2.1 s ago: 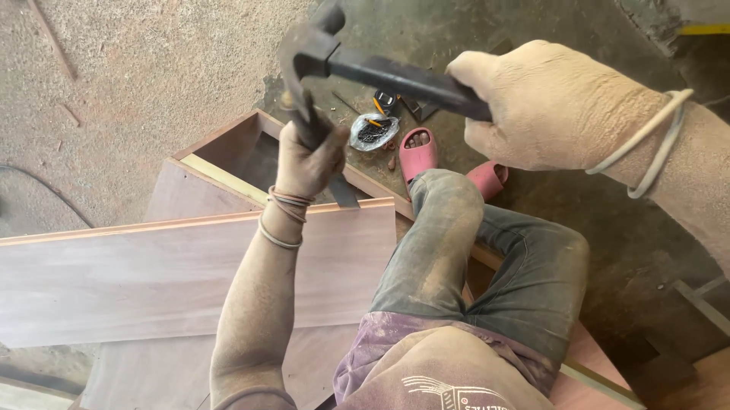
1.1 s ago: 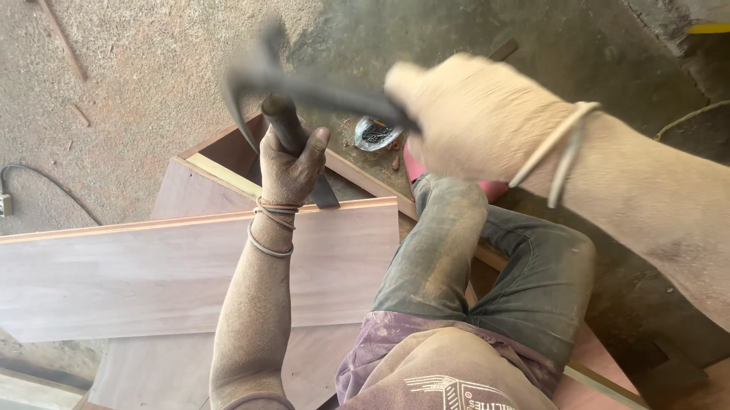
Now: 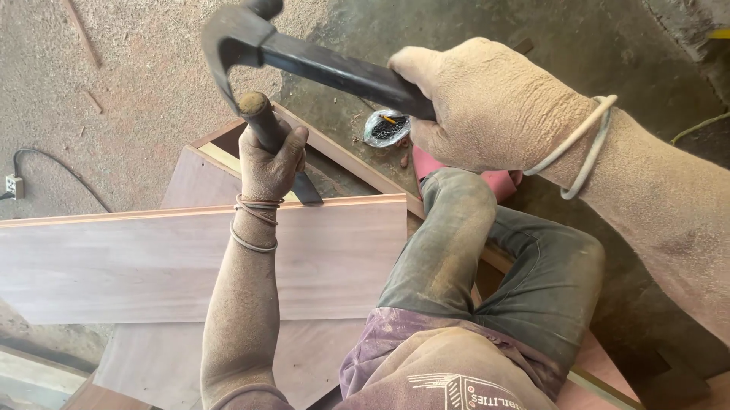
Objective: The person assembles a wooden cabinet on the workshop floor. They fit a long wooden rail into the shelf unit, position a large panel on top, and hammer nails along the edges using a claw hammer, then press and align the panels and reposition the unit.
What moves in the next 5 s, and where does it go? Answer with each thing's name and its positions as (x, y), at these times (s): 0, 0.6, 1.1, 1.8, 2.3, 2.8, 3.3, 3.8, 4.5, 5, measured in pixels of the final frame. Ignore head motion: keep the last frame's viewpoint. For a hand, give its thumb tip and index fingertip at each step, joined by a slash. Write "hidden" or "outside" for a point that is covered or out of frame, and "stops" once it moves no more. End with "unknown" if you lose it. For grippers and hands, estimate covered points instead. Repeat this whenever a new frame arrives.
claw hammer: (336, 71) (427, 53) (608, 136) (638, 63) (608, 93) (596, 62) (579, 73) (476, 122) (471, 144) (494, 124)
wood chisel: (281, 150) (292, 160) (314, 188) (360, 247) (384, 130) (373, 105) (374, 113) (375, 126) (377, 145) (362, 139)
long plywood panel: (194, 264) (194, 264) outside (188, 189) (293, 246) stops
left hand: (304, 129)/(292, 136) (330, 151)/(313, 149) (343, 163)/(339, 134) (383, 231)/(379, 189) (417, 129)/(405, 134) (408, 104)/(393, 99) (406, 111)/(394, 104) (409, 114)/(391, 100) (424, 116)/(400, 104) (392, 118)/(391, 100)
right hand: (415, 122)/(403, 80) (488, 108)/(482, 67) (624, 182)/(621, 153) (681, 97)/(669, 66) (608, 136)/(609, 118) (611, 121)/(611, 98) (616, 134)/(603, 106) (557, 165)/(525, 106) (547, 180)/(520, 136) (560, 168)/(540, 114)

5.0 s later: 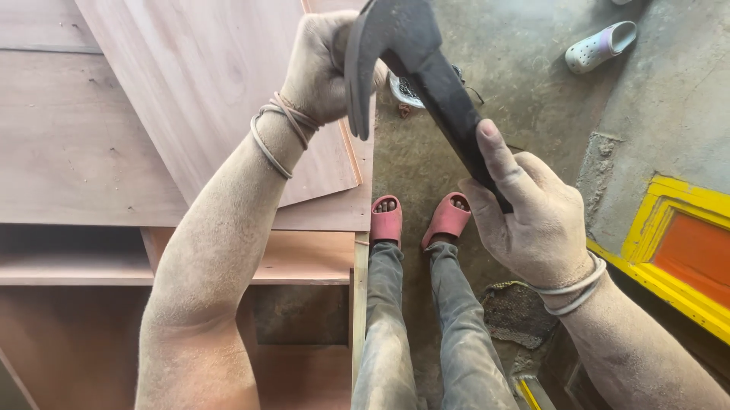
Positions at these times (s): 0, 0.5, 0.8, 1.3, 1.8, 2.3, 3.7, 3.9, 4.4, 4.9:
claw hammer: (451, 108) (464, 108) (460, 108) (449, 127) (407, 124) (471, 117) (420, 158) (406, 144) (465, 158) (471, 158)
wood chisel: (342, 50) (345, 67) (346, 68) (346, 68) (347, 68) (348, 68) hidden hidden (352, 101) (358, 100)
left hand: (380, 55)/(389, 39) (394, 85)/(388, 66) (394, 85)/(387, 71) (386, 80)/(380, 69) (388, 83)/(381, 71) (371, 74)/(366, 79) (386, 93)/(386, 78) (379, 100)/(369, 92) (381, 108)/(371, 110) (389, 111)/(375, 102)
right hand: (467, 184)/(487, 117) (473, 193)/(503, 123) (473, 195)/(503, 127) (466, 198)/(488, 138) (444, 197)/(442, 138) (480, 196)/(507, 136) (444, 212)/(450, 158) (443, 209)/(439, 152) (474, 222)/(500, 165) (479, 226)/(505, 170)

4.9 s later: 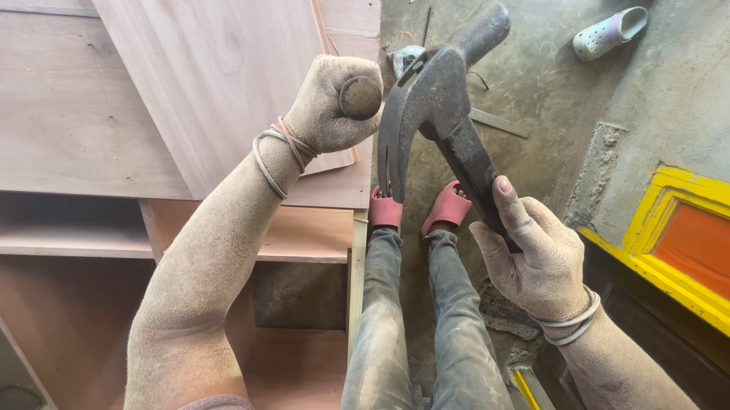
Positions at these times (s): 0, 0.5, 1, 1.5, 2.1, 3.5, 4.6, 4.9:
claw hammer: (470, 159) (450, 186) (418, 168) (472, 161) (463, 163) (455, 154) (423, 166) (434, 173)
wood chisel: (358, 99) (360, 110) (359, 109) (359, 107) (366, 81) (354, 103) (342, 108) (339, 109)
left hand: (390, 110)/(375, 101) (400, 131)/(384, 112) (390, 117)/(374, 115) (381, 117)/(371, 110) (404, 99)/(386, 89) (400, 119)/(380, 107) (391, 133)/(386, 118) (389, 120)/(373, 113)
right hand: (476, 227)/(503, 173) (462, 232)/(493, 194) (450, 228)/(450, 179) (470, 225)/(501, 172) (469, 227)/(498, 173) (460, 214)/(483, 169) (444, 221)/(448, 178) (445, 226)/(458, 183)

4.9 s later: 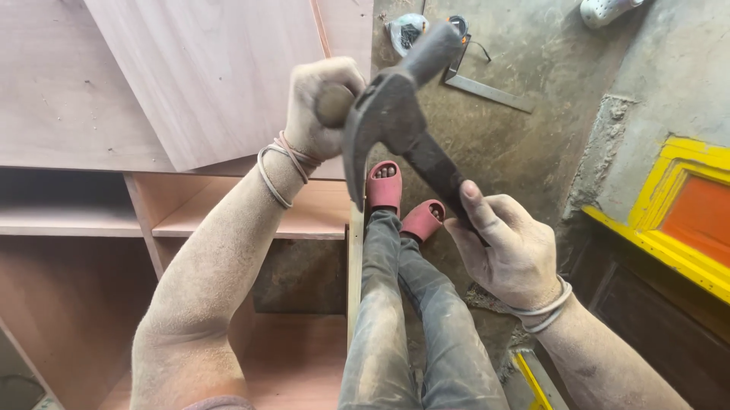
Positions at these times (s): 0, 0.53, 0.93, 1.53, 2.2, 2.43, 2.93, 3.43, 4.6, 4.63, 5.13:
claw hammer: (436, 169) (462, 171) (409, 173) (422, 185) (448, 162) (444, 164) (414, 173) (530, 192) (573, 248) (573, 246) (628, 231)
wood chisel: (332, 105) (354, 124) (347, 124) (336, 124) (340, 126) (337, 125) (371, 132) (402, 137) (436, 143) (436, 144) (440, 136)
left hand: (385, 114)/(368, 107) (392, 135)/(372, 123) (380, 135)/(370, 124) (383, 141)/(377, 123) (383, 138)/(377, 112) (384, 148)/(383, 110) (375, 140)/(365, 120) (438, 148)/(427, 137) (475, 156)/(471, 136) (475, 155)/(471, 135) (479, 144)/(473, 126)
right hand: (448, 222)/(462, 179) (465, 227)/(494, 178) (441, 230)/(446, 184) (446, 231)/(455, 187) (459, 217)/(482, 171) (457, 221)/(480, 172) (439, 223)/(443, 178) (496, 236)/(557, 203) (554, 267)/(565, 246) (554, 266)/(564, 245) (587, 251)/(598, 228)

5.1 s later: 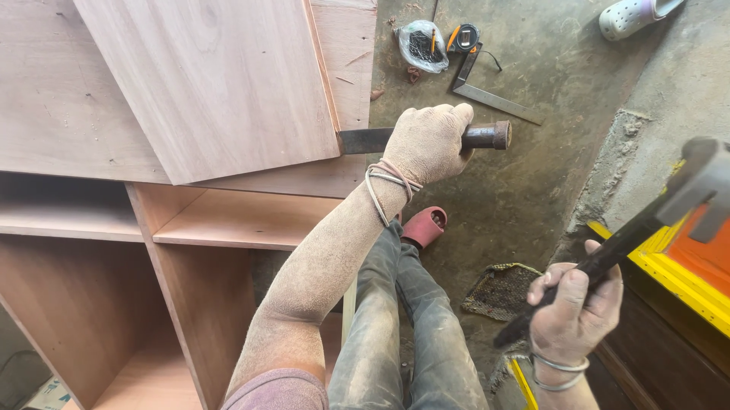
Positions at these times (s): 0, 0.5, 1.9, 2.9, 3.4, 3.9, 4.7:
claw hammer: (616, 248) (551, 233) (402, 302) (409, 292) (403, 300) (378, 291) (392, 295)
wood chisel: (427, 139) (415, 149) (308, 205) (311, 206) (310, 193) (301, 191) (292, 187)
left hand: (468, 149)/(461, 129) (454, 157)/(449, 139) (342, 232)/(341, 212) (345, 234)/(345, 218) (345, 223)/(346, 198) (342, 210)/(343, 200) (331, 218)/(336, 197)
right hand: (571, 267)/(585, 243) (533, 255)/(535, 234) (370, 319)/(384, 310) (379, 314)/(391, 310) (372, 321)/(384, 316) (351, 308)/(365, 302) (361, 316)/(375, 309)

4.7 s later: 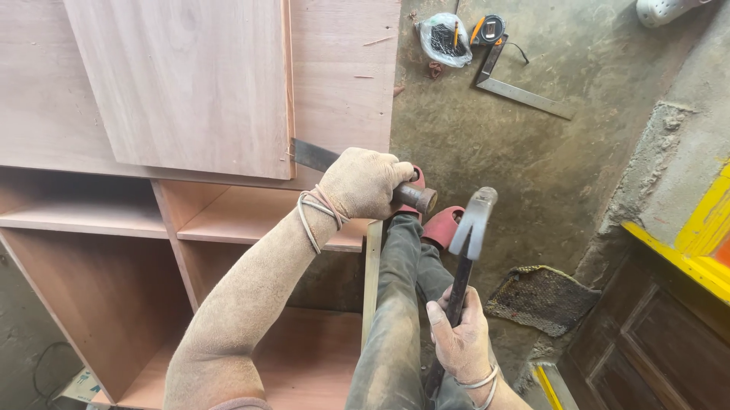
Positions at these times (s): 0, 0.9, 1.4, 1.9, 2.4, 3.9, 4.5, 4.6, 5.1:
claw hammer: (460, 285) (454, 283) (458, 284) (436, 246) (456, 242) (345, 170) stops
wood chisel: (363, 175) (361, 147) (361, 124) (333, 128) (159, 219) (232, 311) (231, 276) (228, 277) (233, 320)
long plywood panel: (180, 59) (180, 59) (180, 59) (180, 59) (60, 68) outside (81, 23) (80, 21) outside
left hand: (402, 205)/(408, 184) (400, 169)/(397, 155) (395, 146)/(397, 130) (379, 146)/(373, 138) (199, 179)/(168, 166) (220, 259)/(226, 277) (211, 224)/(226, 252) (206, 227)/(221, 252) (220, 266)/(230, 282)
right hand: (431, 306)/(443, 299) (427, 300)/(441, 291) (430, 303)/(443, 294) (410, 269)/(425, 253) (427, 270)/(441, 257) (333, 86)/(342, 65) (193, 55)/(229, 79) (184, 51)/(229, 71) (197, 86)/(217, 89)

